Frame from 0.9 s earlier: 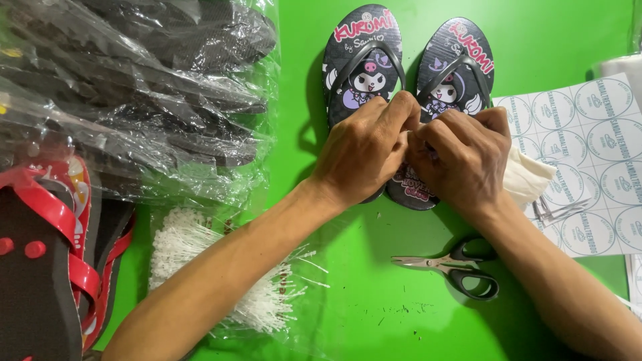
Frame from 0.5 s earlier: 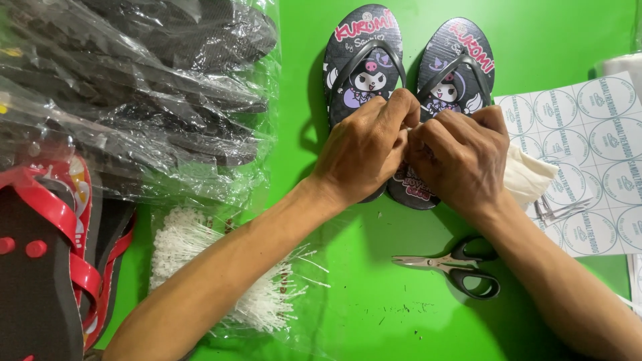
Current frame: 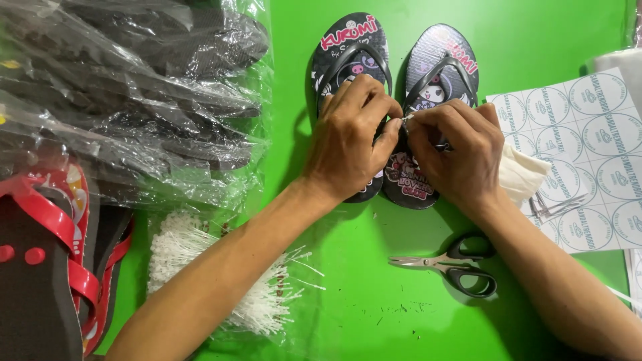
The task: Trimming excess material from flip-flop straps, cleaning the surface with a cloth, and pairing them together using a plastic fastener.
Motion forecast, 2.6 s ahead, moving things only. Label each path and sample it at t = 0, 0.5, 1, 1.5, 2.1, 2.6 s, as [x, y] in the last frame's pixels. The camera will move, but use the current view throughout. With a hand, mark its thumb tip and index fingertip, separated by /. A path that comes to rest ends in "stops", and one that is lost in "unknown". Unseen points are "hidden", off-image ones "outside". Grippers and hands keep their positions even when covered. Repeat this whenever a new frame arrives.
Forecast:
left hand: [398, 121]/[395, 113] [396, 123]/[397, 126] [393, 121]/[394, 123] [387, 123]/[389, 128] [401, 120]/[394, 126] [391, 128]/[391, 133]
right hand: [419, 117]/[415, 127] [414, 123]/[411, 130] [411, 124]/[409, 123] [409, 127]/[403, 124] [412, 120]/[410, 124] [406, 125]/[406, 126]

